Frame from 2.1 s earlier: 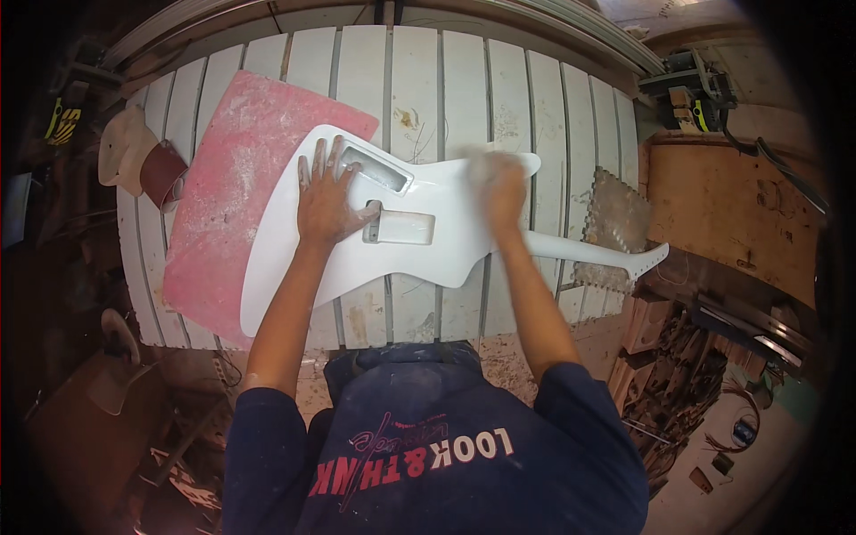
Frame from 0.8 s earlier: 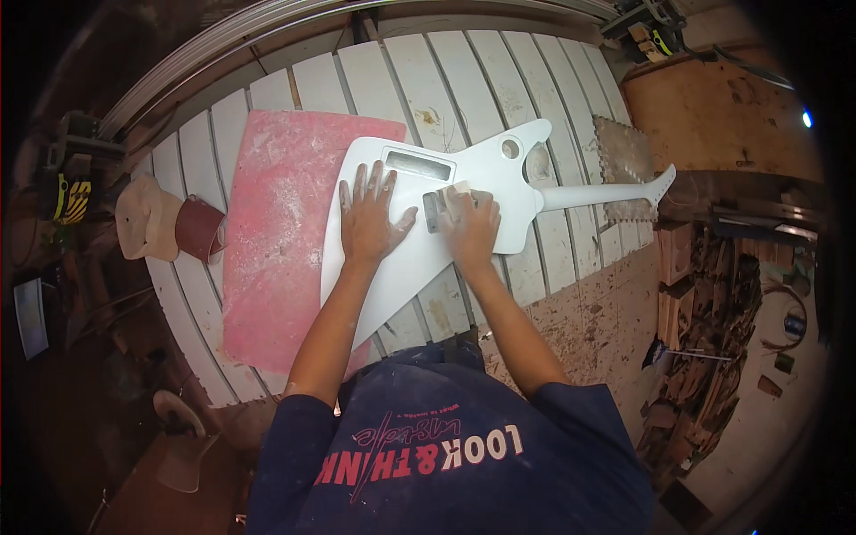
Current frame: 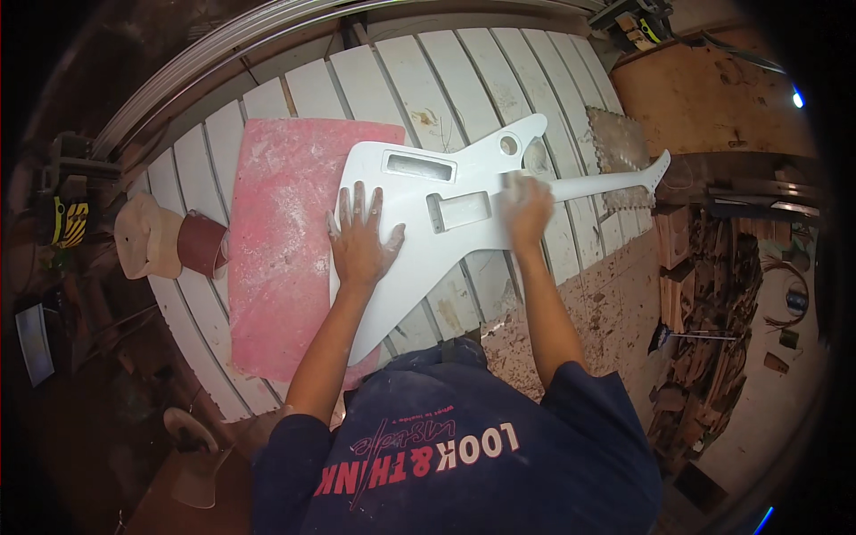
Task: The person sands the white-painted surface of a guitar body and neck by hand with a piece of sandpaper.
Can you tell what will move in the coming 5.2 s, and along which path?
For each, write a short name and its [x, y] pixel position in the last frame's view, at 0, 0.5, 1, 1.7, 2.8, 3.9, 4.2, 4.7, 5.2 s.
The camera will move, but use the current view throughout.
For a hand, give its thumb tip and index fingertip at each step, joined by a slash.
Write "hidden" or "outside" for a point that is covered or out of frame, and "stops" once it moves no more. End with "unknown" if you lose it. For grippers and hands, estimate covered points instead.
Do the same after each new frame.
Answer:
small pale piece of sandpaper: [514, 186] [466, 197] [371, 248] [354, 218] [362, 178] [367, 280] [344, 337] [382, 284] [459, 231]
left hand: [399, 228]/[377, 189] [402, 226]/[379, 189] [347, 265]/[325, 247] [330, 285]/[328, 275] [377, 341]/[337, 313] stops
right hand: [488, 197]/[502, 182] [470, 204]/[487, 188] [372, 263]/[365, 242] [351, 233]/[348, 213] [356, 212]/[349, 191] [372, 291]/[362, 273] [360, 326]/[348, 316] [389, 299]/[385, 281] [442, 254]/[447, 235]

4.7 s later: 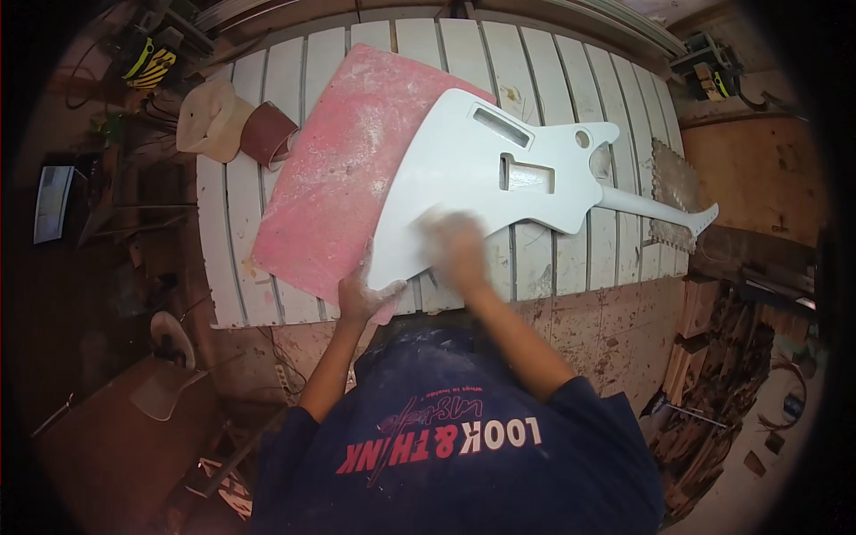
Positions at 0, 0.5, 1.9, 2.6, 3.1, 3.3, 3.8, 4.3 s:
small pale piece of sandpaper: [433, 225] [518, 202] [586, 156] [532, 158] [539, 148] [492, 155] [446, 166] [398, 220]
right hand: [435, 242]/[438, 222] [497, 218]/[507, 202] [566, 168]/[584, 154] [539, 158]/[559, 144] [522, 157]/[541, 140] [487, 162]/[499, 142] [438, 180]/[439, 159] [398, 231]/[391, 209]

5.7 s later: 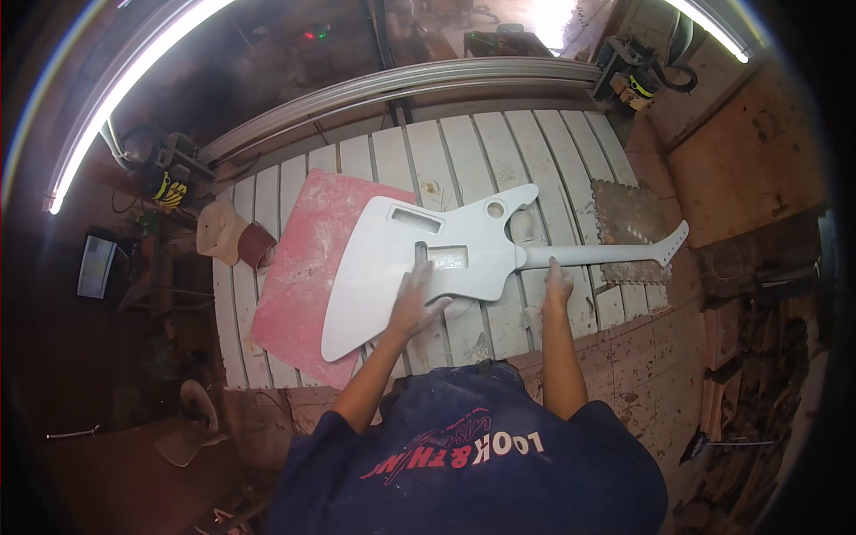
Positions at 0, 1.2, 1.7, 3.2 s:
white electric guitar body with neck: [436, 257] [433, 263] [423, 266] [409, 273]
dusty pink mat: [325, 272] [332, 269] [354, 276] [346, 285]
left hand: [443, 299]/[422, 262] [313, 243]/[281, 228] [357, 222]/[356, 211] [494, 318]/[484, 274]
right hand: [548, 258]/[549, 265] [533, 281]/[527, 248] [530, 286]/[528, 258] [523, 317]/[538, 311]

